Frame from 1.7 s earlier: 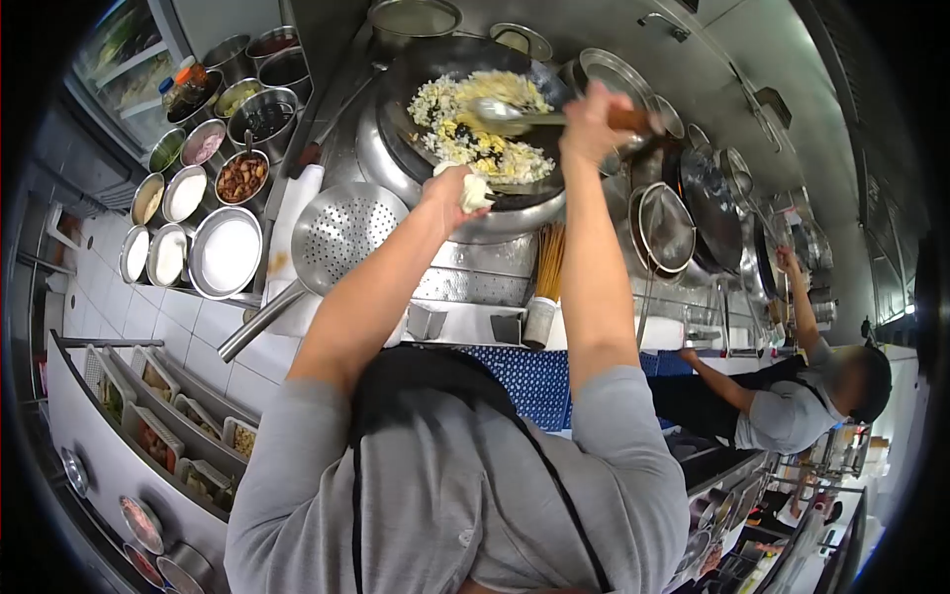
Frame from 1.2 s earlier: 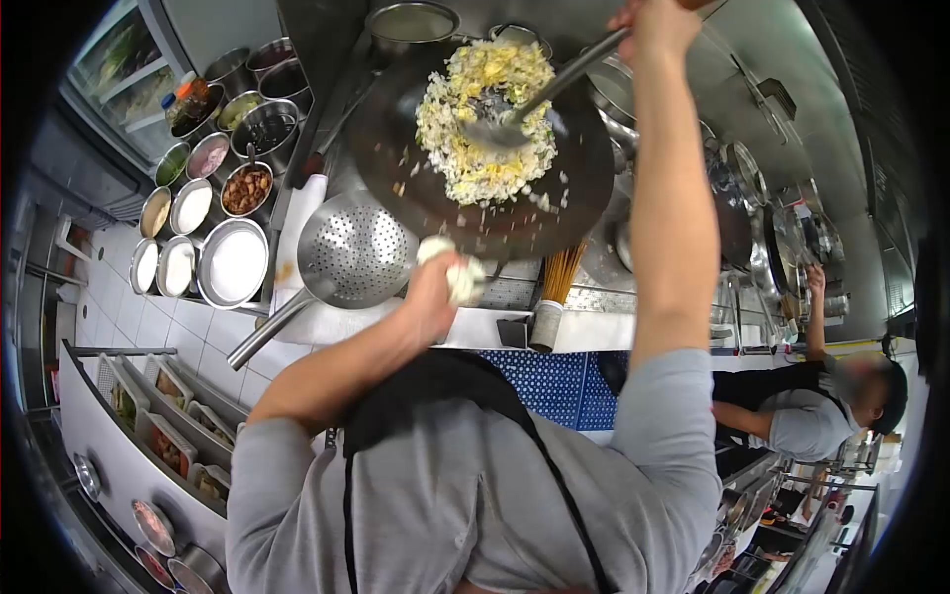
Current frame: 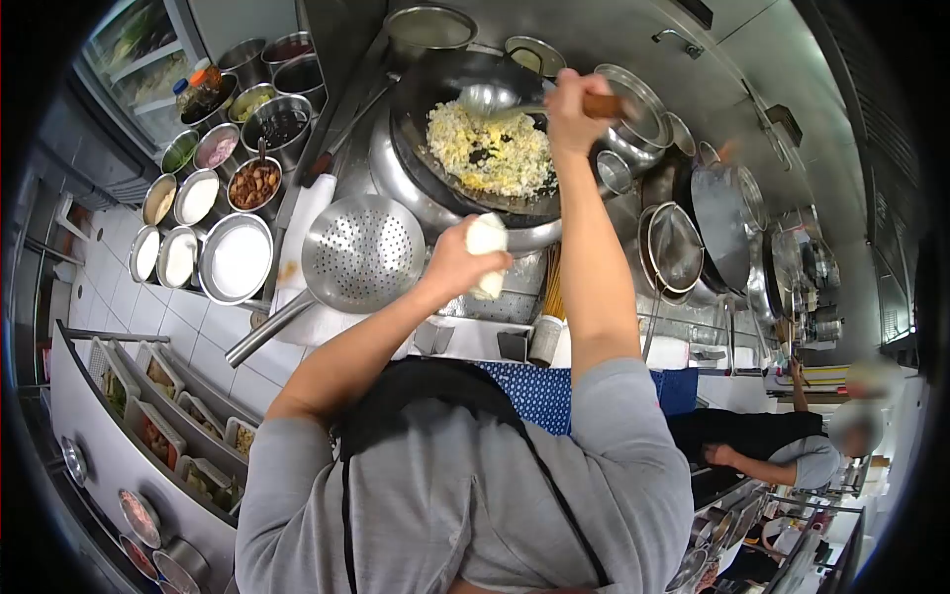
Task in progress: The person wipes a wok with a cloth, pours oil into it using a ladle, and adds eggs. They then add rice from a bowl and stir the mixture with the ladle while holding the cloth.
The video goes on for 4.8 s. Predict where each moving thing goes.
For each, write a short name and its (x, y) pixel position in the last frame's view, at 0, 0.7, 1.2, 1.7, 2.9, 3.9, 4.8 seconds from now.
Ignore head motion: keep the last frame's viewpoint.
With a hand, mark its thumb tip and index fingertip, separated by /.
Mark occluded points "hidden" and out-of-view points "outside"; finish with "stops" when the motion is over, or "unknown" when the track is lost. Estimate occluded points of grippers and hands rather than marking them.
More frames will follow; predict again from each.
metal ladle with wooden handle: (537, 105) (539, 126) (582, 128) (593, 137) (560, 116) (570, 141) (546, 112)
white cloth: (485, 247) (498, 249) stops
left hand: (508, 255)/(494, 239) (492, 266)/(499, 232) (497, 269)/(503, 238) stops
right hand: (566, 67)/(575, 91) (567, 86)/(577, 109) (613, 52)/(629, 78) (629, 83)/(632, 100) (573, 33)/(585, 54) (618, 98)/(627, 126) (576, 76)/(584, 99)

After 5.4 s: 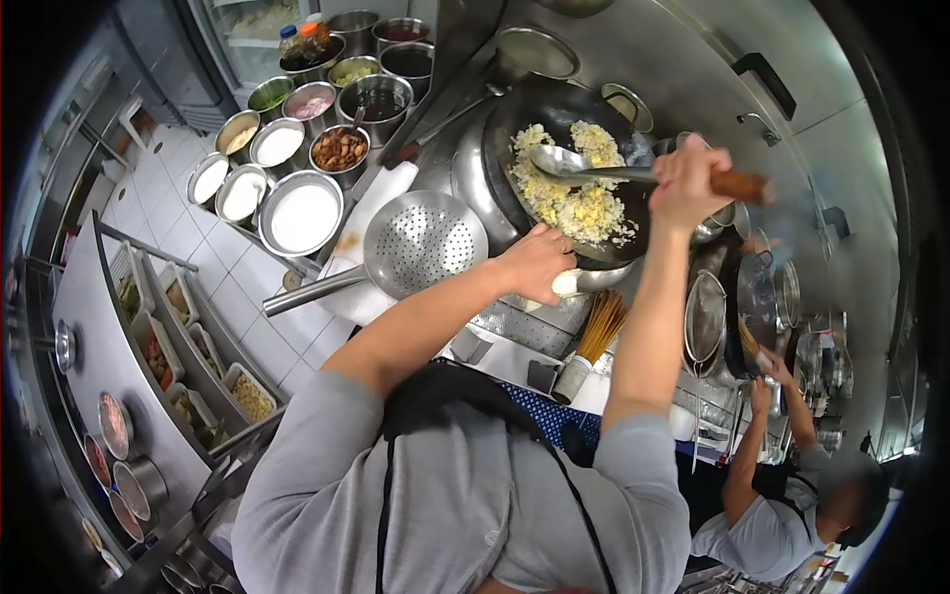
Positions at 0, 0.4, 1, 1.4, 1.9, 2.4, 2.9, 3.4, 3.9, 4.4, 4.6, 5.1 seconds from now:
black wok: (570, 172) (570, 172) (570, 172) (570, 172) (570, 172) (570, 172) (570, 172) (570, 172) (570, 172) (573, 173) (576, 188) (576, 191)
metal ladle with wooden handle: (631, 174) (661, 219) (603, 269) (593, 280) (593, 280) (593, 280) (593, 280) (593, 280) (623, 235) (608, 326) (608, 319) (597, 340)
white cloth: (566, 284) (561, 286) (554, 286) (560, 295) (553, 293) (552, 295) (549, 290) (558, 287) (542, 287) (555, 245) (556, 251) (542, 272)
left hand: (553, 298)/(565, 269) (552, 295)/(567, 267) (541, 298)/(562, 270) (553, 305)/(566, 277) (546, 304)/(560, 278) (542, 301)/(564, 276) (545, 298)/(563, 273) (555, 309)/(567, 275) (563, 289)/(553, 273) (555, 230)/(557, 234) (559, 227)/(559, 233) (547, 241)/(555, 249)
right hand: (694, 139)/(694, 166) (716, 183)/(715, 211) (604, 326)/(618, 317) (531, 408)/(526, 400) (537, 374)/(532, 370) (458, 448)/(461, 445) (431, 497)/(430, 491) (604, 373)/(569, 349) (625, 249)/(620, 255) (610, 396)/(627, 348) (612, 370)/(625, 327) (608, 403)/(619, 354)

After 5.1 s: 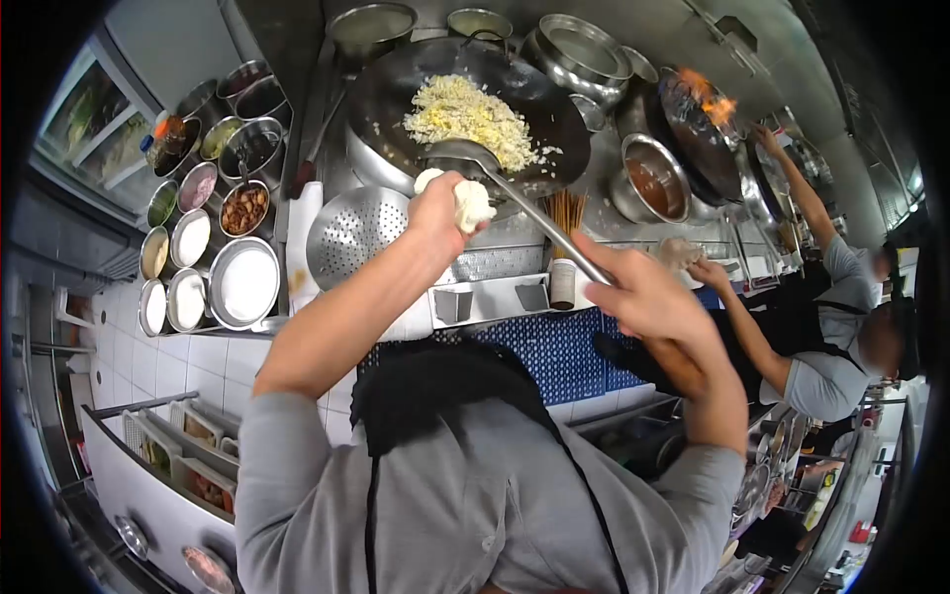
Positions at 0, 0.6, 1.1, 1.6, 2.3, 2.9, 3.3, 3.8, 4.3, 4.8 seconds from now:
black wok: (468, 119) (465, 108) (460, 104) (460, 106) (478, 102) (474, 101) (478, 101) (468, 101) (467, 97) (458, 107)
metal ladle with wooden handle: (549, 230) (574, 206) (531, 180) (526, 172) (527, 149) (537, 155) (528, 143) (549, 163) (525, 145) (520, 150)
white cloth: (469, 202) (466, 174) (458, 174) (468, 174) (468, 202) (464, 201) (468, 202) (458, 175) (453, 179) (473, 174)
left hand: (457, 172)/(469, 175) (459, 153)/(463, 157) (460, 150)/(464, 161) (461, 151)/(469, 154) (466, 192)/(469, 186) (458, 184)/(461, 181) (466, 185)/(473, 183) (454, 144)/(458, 157) (435, 141)/(456, 159) (459, 155)/(471, 159)
right hand: (592, 281)/(577, 231) (608, 258)/(597, 210) (556, 216)/(547, 183) (543, 207)/(539, 172) (540, 183)/(541, 153) (554, 207)/(557, 170) (543, 184)/(546, 150) (567, 192)/(564, 163) (537, 167)/(533, 147) (527, 186)/(532, 157)

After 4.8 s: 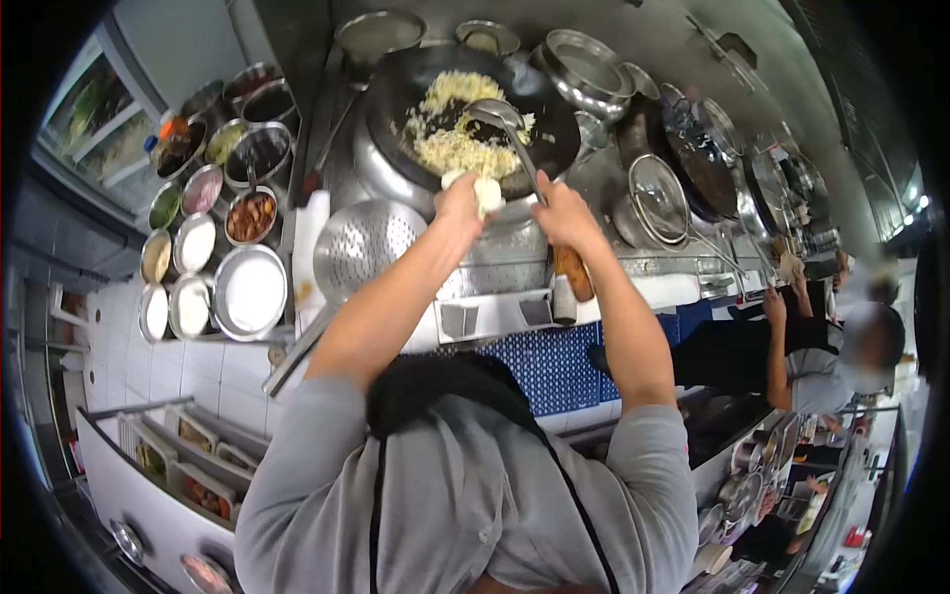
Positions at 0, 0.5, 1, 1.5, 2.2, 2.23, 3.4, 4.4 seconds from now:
black wok: (472, 125) (466, 130) (452, 125) (478, 131) (476, 118) (475, 118) (459, 112) (480, 157)
metal ladle with wooden handle: (531, 171) (532, 217) (534, 236) (541, 187) (565, 81) (575, 77) (532, 120) (584, 93)
white cloth: (484, 192) (461, 194) (463, 190) (474, 203) (457, 188) (457, 191) (456, 232) (476, 246)
left hand: (470, 172)/(482, 176) (457, 175)/(465, 176) (450, 166)/(460, 171) (465, 185)/(475, 190) (456, 168)/(459, 175) (458, 174)/(461, 181) (454, 203)/(451, 206) (474, 220)/(482, 217)
right hand: (539, 207)/(543, 178) (542, 241)/(545, 215) (547, 280)/(546, 236) (548, 218)/(551, 181) (611, 6)/(606, 24) (620, 15)/(615, 35) (562, 78)/(570, 106) outside

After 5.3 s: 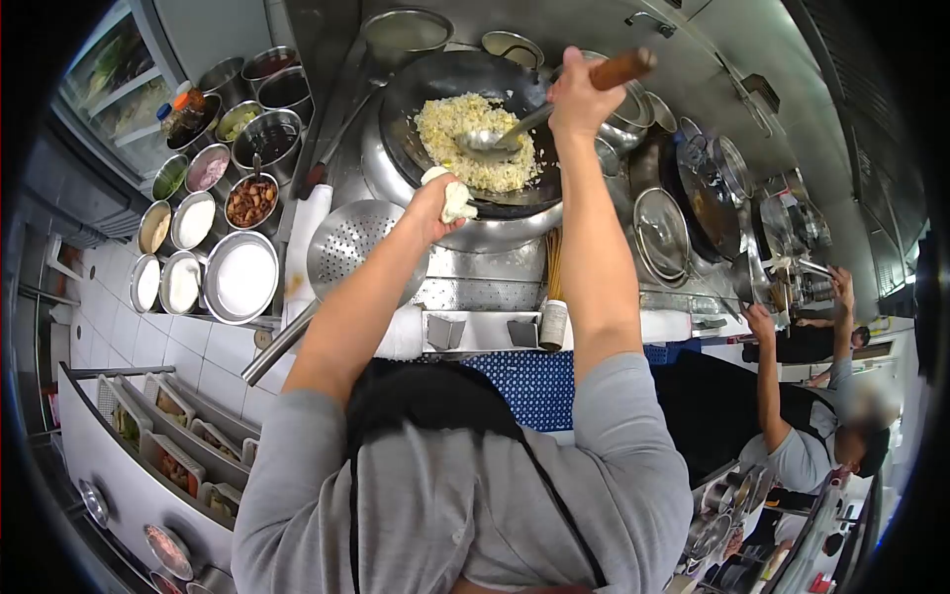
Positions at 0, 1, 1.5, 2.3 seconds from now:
metal ladle with wooden handle: (543, 111) (528, 120) (601, 133) (589, 129)
white cloth: (454, 199) (476, 246) (459, 201) (479, 226)
left hand: (460, 178)/(462, 186) (476, 262)/(475, 224) (462, 172)/(469, 182) (473, 205)/(485, 209)
right hand: (570, 61)/(578, 88) (569, 73)/(576, 100) (657, 92)/(657, 113) (635, 26)/(651, 50)

